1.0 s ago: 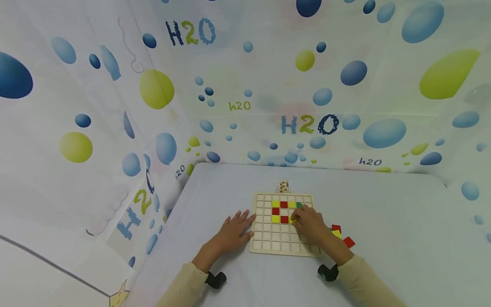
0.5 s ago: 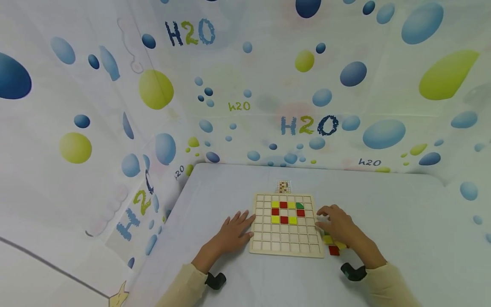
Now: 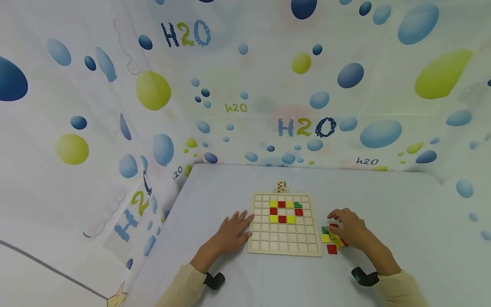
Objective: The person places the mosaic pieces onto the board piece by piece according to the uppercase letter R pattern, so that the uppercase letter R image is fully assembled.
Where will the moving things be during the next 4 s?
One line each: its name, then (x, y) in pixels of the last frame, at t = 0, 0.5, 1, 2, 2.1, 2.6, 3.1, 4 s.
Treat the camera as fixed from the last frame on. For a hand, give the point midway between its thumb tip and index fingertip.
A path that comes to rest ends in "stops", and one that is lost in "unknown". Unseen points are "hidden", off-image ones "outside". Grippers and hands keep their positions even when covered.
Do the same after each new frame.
green quarter-circle tile: (325, 229) (325, 221) (324, 220) (300, 219) stops
right hand: (322, 226) (316, 223) (316, 222) (291, 223) (291, 223) (294, 221) (315, 217) (326, 228)

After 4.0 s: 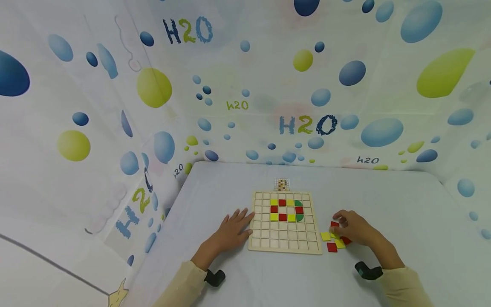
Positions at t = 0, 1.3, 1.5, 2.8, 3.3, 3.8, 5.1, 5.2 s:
red square tile: (335, 224) (326, 214) (316, 210) (274, 224) stops
yellow square tile: (335, 235) (335, 235) (335, 235) (335, 235) (335, 235) hidden (307, 218) (299, 220)
right hand: (327, 226) (318, 216) (307, 211) (267, 228) (270, 228) (314, 225) (300, 220) (292, 221)

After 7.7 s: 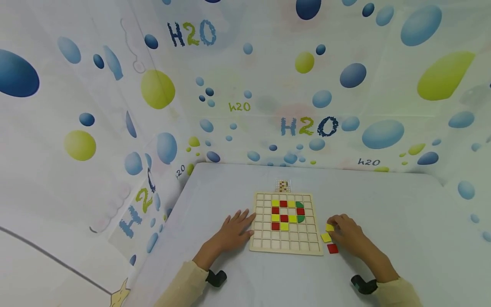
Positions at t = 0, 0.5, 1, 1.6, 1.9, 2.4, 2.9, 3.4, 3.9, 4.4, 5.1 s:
yellow square tile: (330, 228) (322, 219) (284, 225) (276, 235) stops
red square tile: (348, 240) (348, 240) (348, 240) (348, 240) (348, 240) (348, 240) (348, 240) (351, 236) (343, 229) (317, 221) (295, 234)
right hand: (323, 230) (314, 221) (278, 227) (268, 237) (268, 238) (268, 238) (296, 231) (346, 238) (334, 231) (308, 223) (287, 239)

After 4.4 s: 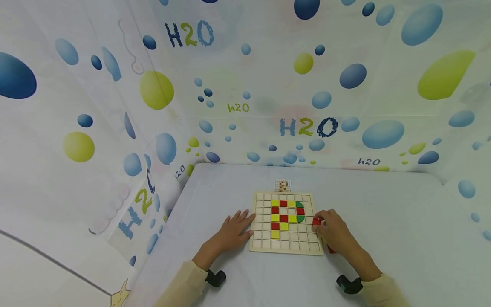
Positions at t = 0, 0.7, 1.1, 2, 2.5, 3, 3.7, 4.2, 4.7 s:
red square tile: (316, 222) (294, 234) stops
red square tile: (331, 251) hidden hidden (340, 239) (341, 229) (316, 219) (276, 244) stops
right hand: (307, 224) (287, 240) (286, 240) (332, 239) (334, 231) (308, 222) (269, 247) (269, 247) (297, 237)

